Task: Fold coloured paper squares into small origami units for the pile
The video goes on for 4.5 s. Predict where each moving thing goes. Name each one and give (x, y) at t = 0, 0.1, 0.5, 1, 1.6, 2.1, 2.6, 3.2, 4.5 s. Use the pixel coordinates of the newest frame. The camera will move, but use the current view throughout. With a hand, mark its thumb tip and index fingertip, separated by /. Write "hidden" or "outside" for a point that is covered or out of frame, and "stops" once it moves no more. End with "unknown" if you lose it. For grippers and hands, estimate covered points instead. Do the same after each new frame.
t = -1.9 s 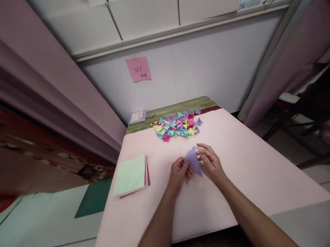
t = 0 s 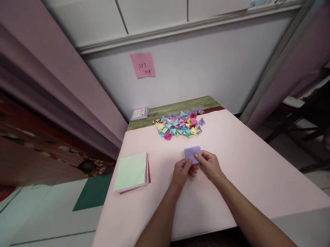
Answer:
purple origami paper: (193, 154) (192, 154) (189, 156) (189, 157) (187, 155) (189, 155) (192, 157) stops
left hand: (192, 160)/(196, 165) (194, 161)/(196, 165) (190, 158)/(190, 157) (191, 161)/(191, 159) (182, 157)/(186, 157) (190, 160)/(188, 156) (188, 163)/(188, 154) (192, 161)/(189, 160) (188, 159)/(189, 159)

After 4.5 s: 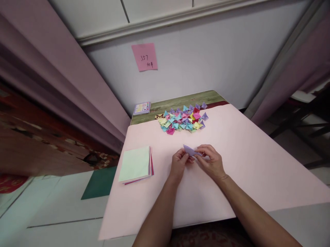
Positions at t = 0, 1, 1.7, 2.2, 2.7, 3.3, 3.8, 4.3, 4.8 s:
left hand: (190, 153)/(191, 153) (188, 152)/(189, 150) (197, 157)/(198, 160) (195, 156)/(197, 159) (193, 154)/(195, 157) (192, 153)/(196, 158) (195, 155)/(196, 156) (191, 153)/(191, 157) (194, 156)/(189, 152)
right hand: (197, 155)/(196, 152) (192, 162)/(191, 155) (196, 154)/(196, 152) (197, 153)/(199, 148) (197, 157)/(192, 153) (195, 156)/(195, 153) (196, 154)/(193, 153) stops

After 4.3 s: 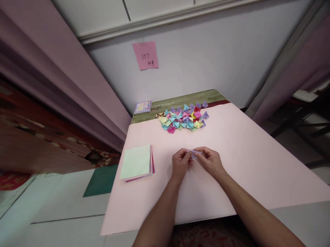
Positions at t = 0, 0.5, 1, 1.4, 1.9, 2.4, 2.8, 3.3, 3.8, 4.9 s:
left hand: (191, 151)/(191, 155) (195, 154)/(189, 150) (196, 157)/(193, 147) (196, 158)/(191, 151) (202, 162)/(195, 155) (195, 154)/(191, 153) (198, 156)/(194, 153) (196, 156)/(195, 157) stops
right hand: (196, 153)/(195, 152) (197, 152)/(194, 148) (196, 155)/(195, 153) (196, 156)/(197, 156) (198, 153)/(201, 156) (197, 154)/(199, 154) (197, 154)/(196, 152) (199, 155)/(195, 155) stops

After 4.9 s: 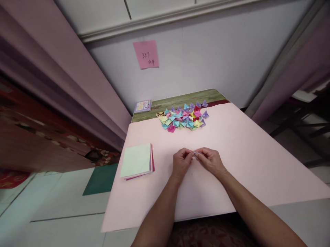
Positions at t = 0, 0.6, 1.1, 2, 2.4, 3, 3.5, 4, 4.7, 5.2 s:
purple origami paper: (194, 154) (191, 148) (190, 149) (192, 148) (192, 150) (192, 151) stops
left hand: (194, 153)/(193, 155) (173, 146)/(171, 142) (186, 150)/(189, 143) (189, 152)/(191, 145) (187, 152)/(191, 152) (193, 154)/(193, 154) (190, 153)/(189, 155) (189, 154)/(190, 151) (188, 152)/(189, 155) (189, 155)/(190, 154)
right hand: (196, 154)/(194, 154) (207, 144)/(203, 139) (195, 151)/(191, 147) (197, 148)/(194, 141) (197, 148)/(196, 149) (196, 150)/(195, 152) (197, 151)/(196, 150) (197, 153)/(193, 150) (195, 152)/(195, 155) (197, 155)/(194, 153)

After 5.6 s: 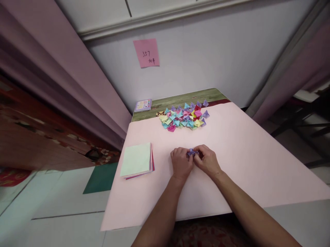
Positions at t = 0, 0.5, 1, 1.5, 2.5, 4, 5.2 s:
purple origami paper: (192, 152) (192, 152) (192, 152) (192, 152) (178, 119) hidden hidden
light green paper square: (136, 159) (136, 159) (136, 159) (136, 159) (136, 159) (137, 155) (199, 143)
left hand: (191, 155)/(191, 153) (188, 154)/(190, 153) (189, 154)/(190, 153) (188, 154)/(190, 153) (171, 118)/(172, 116) (145, 163)/(149, 159) (189, 144)/(186, 141)
right hand: (197, 155)/(194, 152) (198, 155)/(195, 155) (198, 155)/(195, 155) (198, 156)/(195, 157) (202, 153)/(197, 152) (202, 156)/(200, 153) (208, 150)/(207, 143)

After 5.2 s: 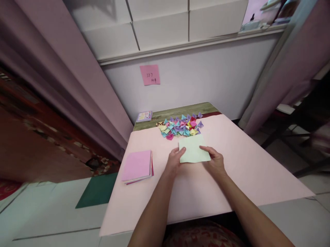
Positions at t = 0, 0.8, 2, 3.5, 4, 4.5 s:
light green paper square: (194, 149) (190, 149) (184, 149) (186, 150) (188, 154) (189, 155)
left hand: (185, 149)/(183, 147) (180, 152)/(177, 150) (183, 151)/(182, 149) (189, 154)/(188, 154) (184, 151)/(186, 152) (184, 152)/(183, 152)
right hand: (202, 155)/(201, 148) (197, 150)/(196, 147) (195, 154)/(194, 145) (193, 156)/(195, 157) (192, 157)/(193, 158) (191, 158)/(192, 160)

